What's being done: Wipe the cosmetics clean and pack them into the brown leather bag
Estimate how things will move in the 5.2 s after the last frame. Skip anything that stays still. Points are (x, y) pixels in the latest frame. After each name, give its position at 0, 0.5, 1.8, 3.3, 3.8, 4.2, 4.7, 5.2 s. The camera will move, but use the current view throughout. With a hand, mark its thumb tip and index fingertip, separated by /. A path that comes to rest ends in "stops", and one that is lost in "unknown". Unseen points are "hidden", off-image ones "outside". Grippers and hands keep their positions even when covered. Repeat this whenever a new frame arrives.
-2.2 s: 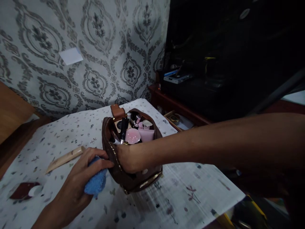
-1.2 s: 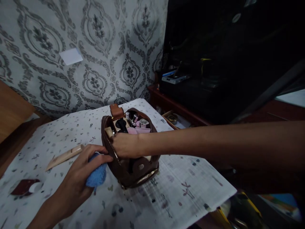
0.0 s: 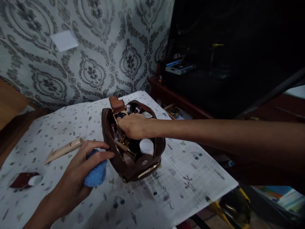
left hand: (95, 162)/(113, 155) (95, 161)/(114, 155) (96, 165)/(114, 154) (94, 167)/(114, 155) (92, 168)/(114, 155) (90, 169)/(114, 154) (87, 171)/(113, 156) (89, 169)/(114, 155)
right hand: (129, 131)/(121, 126) (120, 133)/(117, 132) (132, 141)/(131, 146) (132, 162)/(130, 161) (136, 163)/(131, 160) unknown

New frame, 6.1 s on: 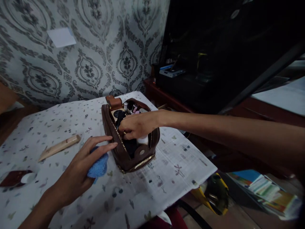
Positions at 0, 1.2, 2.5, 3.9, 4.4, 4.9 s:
blue cloth: (98, 165) (100, 164) (99, 166) (20, 179) (51, 178) (75, 161)
dark red bottle with white cap: (18, 179) (18, 179) (18, 179) hidden (63, 177) (87, 171)
left hand: (93, 158)/(117, 145) (96, 157)/(117, 143) (96, 157)/(116, 143) (23, 166)/(16, 180) (53, 165)/(50, 168) (80, 149)/(79, 150)
right hand: (125, 139)/(128, 139) (126, 134)/(122, 135) (130, 130)/(127, 135) (76, 201)/(65, 206) (62, 206)/(66, 175) (87, 180)/(91, 172)

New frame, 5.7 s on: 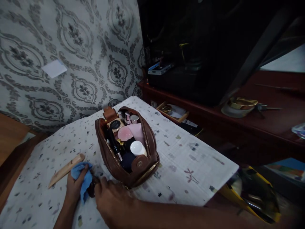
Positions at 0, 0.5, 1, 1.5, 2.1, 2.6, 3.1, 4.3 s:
right hand: (102, 209)/(98, 192) (117, 149)/(120, 155) (122, 153)/(122, 158) (118, 137)/(115, 139) (110, 139)/(108, 143) (109, 135)/(109, 139) unknown

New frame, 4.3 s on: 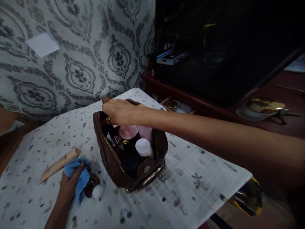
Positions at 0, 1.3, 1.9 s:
right hand: (116, 118)/(109, 118) (110, 133)/(107, 134) (112, 135)/(109, 131)

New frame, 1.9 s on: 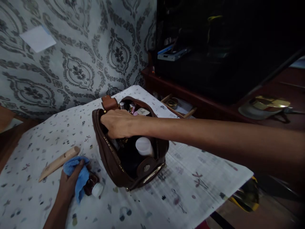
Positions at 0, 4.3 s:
right hand: (111, 134)/(109, 130) (106, 129)/(108, 125)

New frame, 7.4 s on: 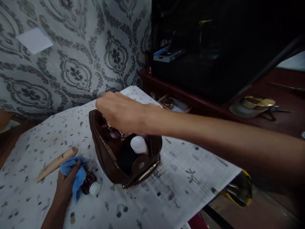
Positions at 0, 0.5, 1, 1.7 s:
blue cloth: (77, 175) (71, 181) (81, 196) (69, 184)
dark red bottle with white cap: (91, 184) (86, 192) (97, 194) (85, 192)
left hand: (81, 160)/(80, 164) (78, 162)/(77, 166) (86, 182)/(90, 173) (71, 172)/(77, 170)
right hand: (109, 116)/(108, 123) outside/(89, 185) (92, 203)/(93, 204) (82, 204)/(88, 198)

